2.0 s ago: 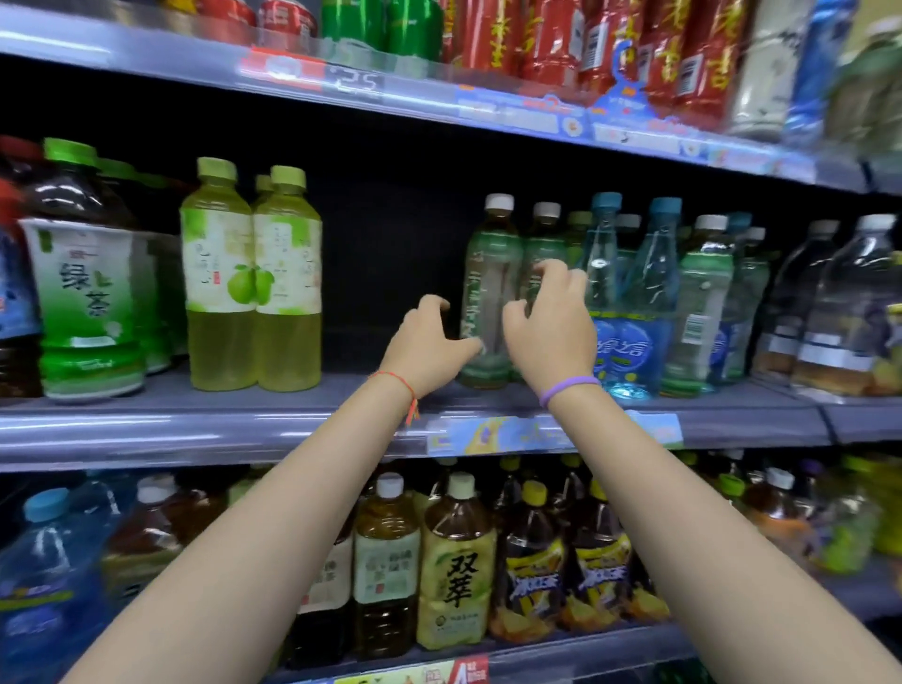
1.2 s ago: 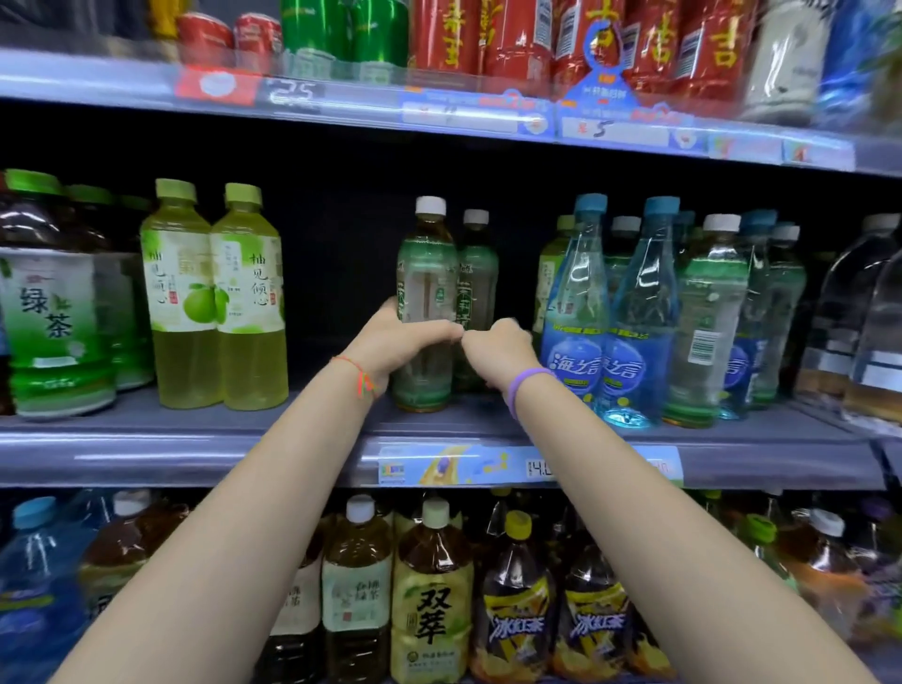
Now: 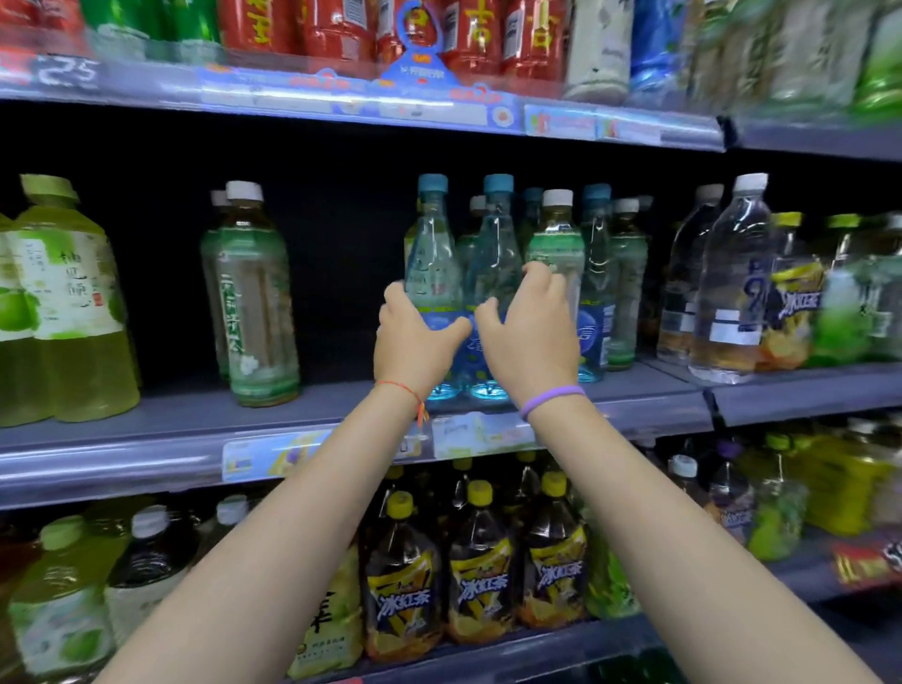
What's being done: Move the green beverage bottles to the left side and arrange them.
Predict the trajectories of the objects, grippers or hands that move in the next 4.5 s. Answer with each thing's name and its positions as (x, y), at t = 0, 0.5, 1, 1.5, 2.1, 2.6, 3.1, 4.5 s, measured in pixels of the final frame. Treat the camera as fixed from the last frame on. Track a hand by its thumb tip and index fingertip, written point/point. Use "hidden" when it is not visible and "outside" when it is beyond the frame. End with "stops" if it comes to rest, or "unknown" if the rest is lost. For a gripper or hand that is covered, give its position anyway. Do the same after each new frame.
blue-capped blue drink bottle: (434, 286) (362, 286) (323, 276) (330, 266) stops
blue-capped blue drink bottle: (495, 286) (432, 287) (379, 283) (389, 277) stops
yellow-green pomelo drink bottle: (414, 254) (414, 254) (414, 254) (425, 292) (434, 287) (385, 298) (262, 299) (75, 305)
left hand: (473, 315)/(414, 286) (391, 311)/(311, 272) (379, 319)/(298, 291) (393, 319)/(337, 246) (409, 301)/(384, 267) (414, 320)/(367, 291) (210, 287)/(236, 287) (345, 298)/(322, 262)
right hand: (494, 298)/(521, 285) (407, 350)/(460, 335) (402, 356)/(408, 346) (413, 259)/(403, 218) (404, 241)/(415, 214) (346, 295)/(367, 299) (215, 346)/(237, 342) (380, 297)/(410, 277)

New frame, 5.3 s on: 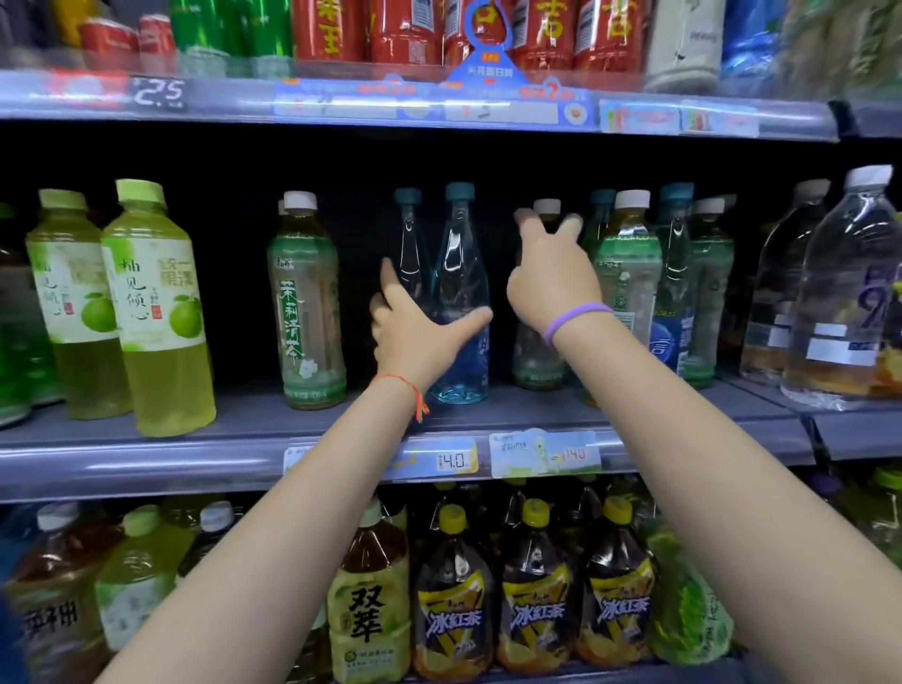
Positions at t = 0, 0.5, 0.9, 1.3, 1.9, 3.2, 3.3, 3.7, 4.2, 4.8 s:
white-capped jasmine tea bottle: (306, 303) (306, 303) (306, 303) (306, 303) (306, 303) (364, 303) (367, 304) (420, 304) (530, 300) (541, 293)
white-capped jasmine tea bottle: (276, 282) (276, 282) (276, 282) (276, 282) (276, 282) (322, 294) (327, 293) (372, 298) (481, 294) (490, 270)
blue-capped blue drink bottle: (409, 275) (409, 275) (409, 275) (411, 284) (427, 284) (387, 270) (387, 270) (387, 270) (387, 270) (382, 277)
blue-capped blue drink bottle: (459, 293) (459, 293) (459, 293) (461, 294) (403, 298) hidden hidden hidden (414, 292) (415, 285)
left hand: (488, 310)/(385, 264) (491, 321)/(383, 261) (447, 304)/(403, 248) (427, 305)/(388, 302) (374, 300)/(337, 282) (297, 260)/(344, 296) (310, 268)/(353, 300) (374, 281)/(393, 306) (480, 345)/(468, 322) (370, 291)/(383, 310)
right hand: (531, 271)/(522, 228) (504, 271)/(513, 221) (523, 262)/(524, 226) (434, 324)/(481, 311) (434, 325)/(446, 330) (323, 347)/(377, 327) (330, 349)/(382, 325) (384, 348)/(442, 324) (493, 347)/(570, 279) (371, 301)/(431, 301)

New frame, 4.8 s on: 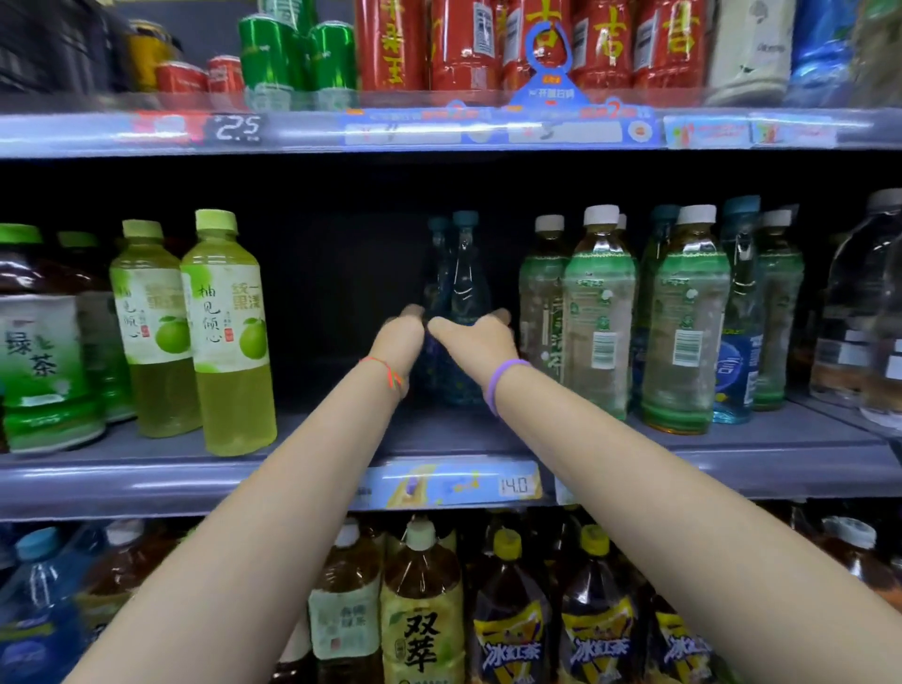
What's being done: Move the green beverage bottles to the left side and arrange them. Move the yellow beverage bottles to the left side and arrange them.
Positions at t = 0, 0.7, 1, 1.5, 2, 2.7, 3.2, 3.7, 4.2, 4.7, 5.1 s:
white-capped jasmine tea bottle: (599, 313) (599, 313) (599, 313) (599, 313) (583, 318) (506, 315) (522, 324) (525, 306) (531, 302) (539, 296) (539, 296)
blue-capped blue drink bottle: (437, 296) (370, 299) (456, 305) stops
blue-capped blue drink bottle: (467, 303) (417, 317) (362, 302) (341, 323) stops
white-capped jasmine tea bottle: (686, 320) (686, 320) (686, 320) (686, 320) (690, 313) (580, 320) (584, 320) (589, 316) (578, 308) (591, 310) (591, 310)
blue-capped blue drink bottle: (737, 313) (737, 313) (737, 313) (737, 313) (737, 313) (737, 313) (737, 313) (720, 313) (668, 317) (472, 302) (423, 316)
left hand: (421, 310)/(432, 328) (383, 266)/(396, 305) (362, 292)/(327, 231) (503, 319)/(490, 299) (632, 340)/(523, 286) (548, 331)/(468, 292) (693, 353)/(681, 326) (625, 343)/(489, 289) (592, 325)/(495, 314) (512, 335)/(480, 286) (603, 341)/(505, 300)
right hand: (424, 320)/(481, 319) (424, 274)/(390, 303) (379, 311)/(357, 329) (567, 293)/(553, 281) (691, 335)/(718, 318) (584, 365)/(606, 343) (702, 318)/(756, 306) (681, 322)/(723, 318) (638, 375)/(643, 368) (505, 395)/(500, 386) (650, 339)/(696, 330)

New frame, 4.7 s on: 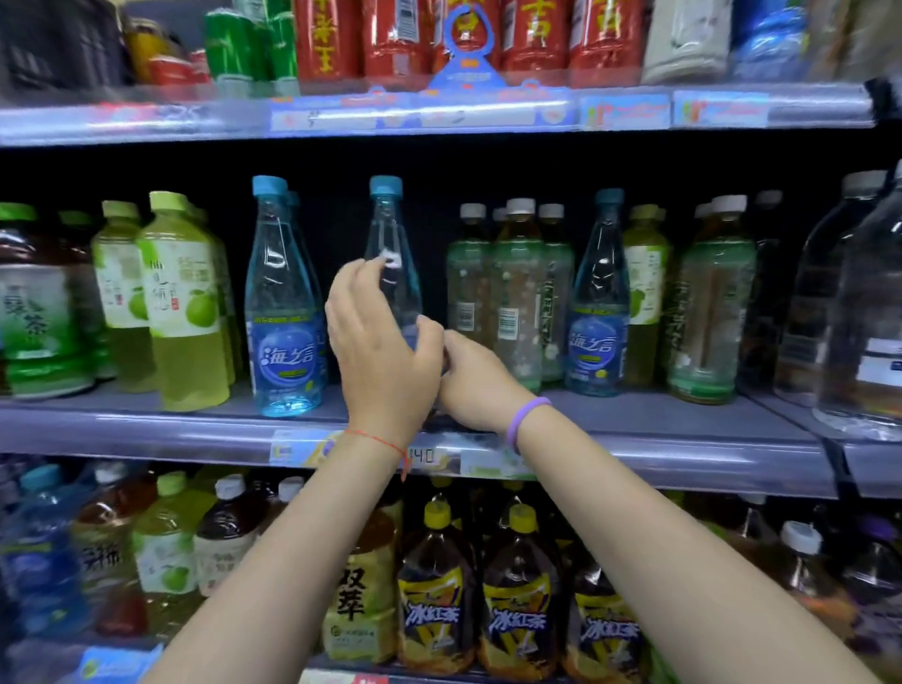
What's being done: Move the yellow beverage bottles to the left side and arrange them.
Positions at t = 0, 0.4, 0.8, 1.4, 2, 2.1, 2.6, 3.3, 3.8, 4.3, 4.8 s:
blue-capped blue drink bottle: (390, 282) (339, 293) stops
blue-capped blue drink bottle: (600, 296) (600, 296) (604, 296) (453, 301) (389, 291) stops
yellow-green pomelo drink bottle: (643, 296) (643, 296) (643, 296) (643, 296) (643, 296) (643, 296) (638, 297) (644, 310) (638, 309) (279, 271) outside
left hand: (420, 314)/(393, 267) (532, 325)/(443, 283) (535, 321)/(450, 311) (379, 308)/(345, 253) (450, 322)/(448, 280) (500, 320)/(489, 272) (547, 313)/(471, 271) (536, 314)/(488, 294) (527, 318)/(500, 295) (226, 314)/(212, 279) (17, 327)/(45, 314)
right hand: (423, 372)/(423, 364) (589, 327)/(642, 320) (576, 345)/(624, 342) (427, 358)/(468, 348) (512, 300)/(497, 300) (598, 280)/(600, 260) (605, 291)/(609, 245) (603, 260)/(637, 162) (574, 329)/(587, 310) (251, 290)/(310, 257) outside/(43, 269)

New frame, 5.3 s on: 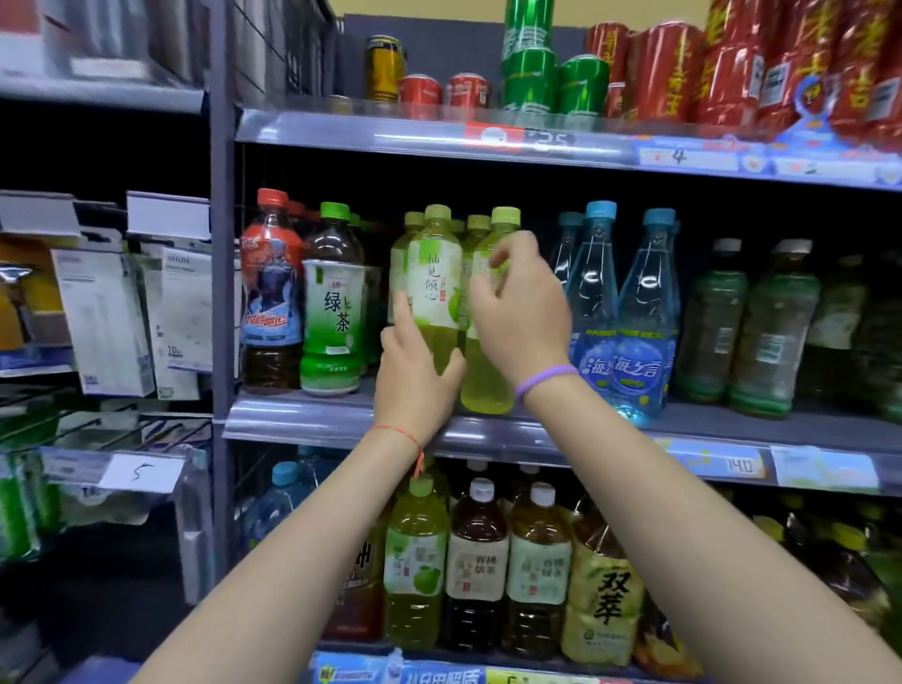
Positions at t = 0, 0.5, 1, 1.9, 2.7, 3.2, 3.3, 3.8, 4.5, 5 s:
yellow-green pomelo drink bottle: (492, 310) (486, 308) (465, 304) stops
yellow-green pomelo drink bottle: (433, 296) (418, 298) (410, 299) stops
yellow-green pomelo drink bottle: (836, 324) (836, 324) (836, 324) (836, 324) (836, 324) (828, 311) (828, 310) (827, 314) outside (656, 270)
left hand: (459, 349)/(398, 288) (442, 354)/(381, 287) (591, 334)/(599, 341) (813, 317)/(690, 284) (851, 302)/(843, 314) (855, 324)/(817, 328) (874, 325)/(804, 329) (890, 331)/(805, 324) (857, 315)/(846, 312) (530, 323)/(489, 262)
right hand: (480, 282)/(489, 267) (455, 344)/(500, 341) (638, 292)/(634, 312) (799, 357)/(793, 329) (836, 358)/(841, 330) (821, 360)/(811, 345) (822, 361)/(807, 345) (857, 379)/(855, 339) (891, 344)/(896, 331) (619, 286)/(643, 271)

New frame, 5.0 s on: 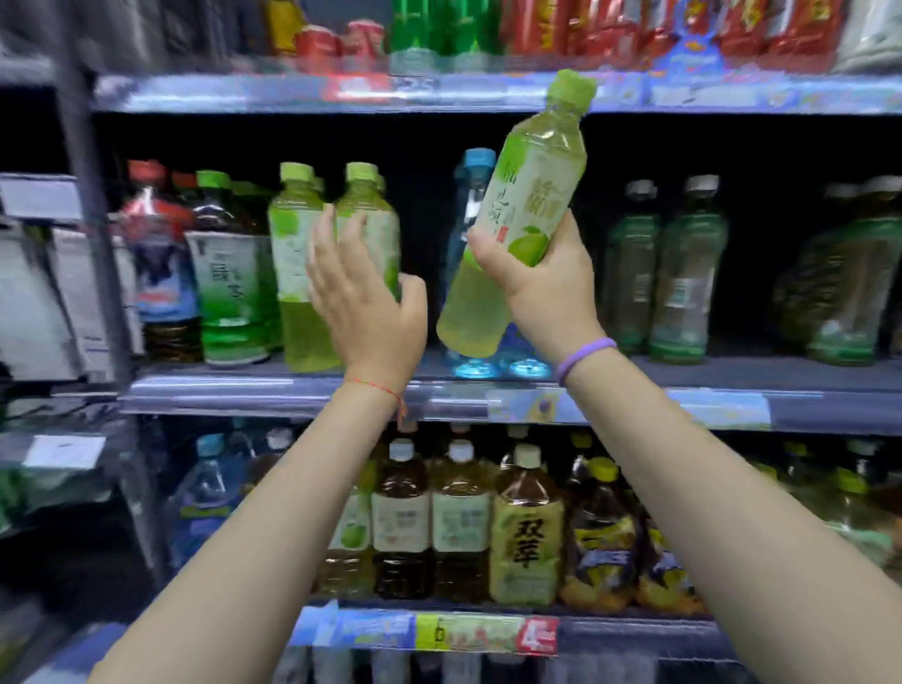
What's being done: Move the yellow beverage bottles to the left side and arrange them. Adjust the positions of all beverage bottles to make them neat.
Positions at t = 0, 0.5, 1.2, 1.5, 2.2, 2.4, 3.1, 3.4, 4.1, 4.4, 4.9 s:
yellow-green pomelo drink bottle: (514, 219) (411, 257) (404, 268) stops
white-capped jasmine tea bottle: (860, 275) (860, 275) (860, 275) (860, 275) (846, 277) (845, 277) (873, 275) (866, 276) (880, 278) (879, 277) outside
white-capped jasmine tea bottle: (814, 256) (814, 256) (814, 256) (814, 256) (823, 248) (826, 246) (808, 265) (818, 267) (851, 255) (851, 254) (897, 254)
left hand: (404, 282)/(358, 222) (367, 293)/(291, 222) (441, 286)/(443, 255) (639, 298)/(643, 300) (828, 242)/(854, 253) (840, 239)/(876, 261) (806, 261)/(821, 278) (797, 266)/(829, 281) (843, 267)/(865, 281) (826, 277)/(851, 285) (758, 245)/(745, 215)
right hand: (470, 237)/(507, 221) (362, 266)/(425, 255) (486, 242)/(493, 224) (671, 289)/(691, 274) outside/(813, 272) (878, 239)/(816, 269) (852, 276)/(883, 269) (846, 295)/(870, 278) (856, 305)/(866, 293) (855, 304)/(871, 279) (796, 282)/(793, 264)

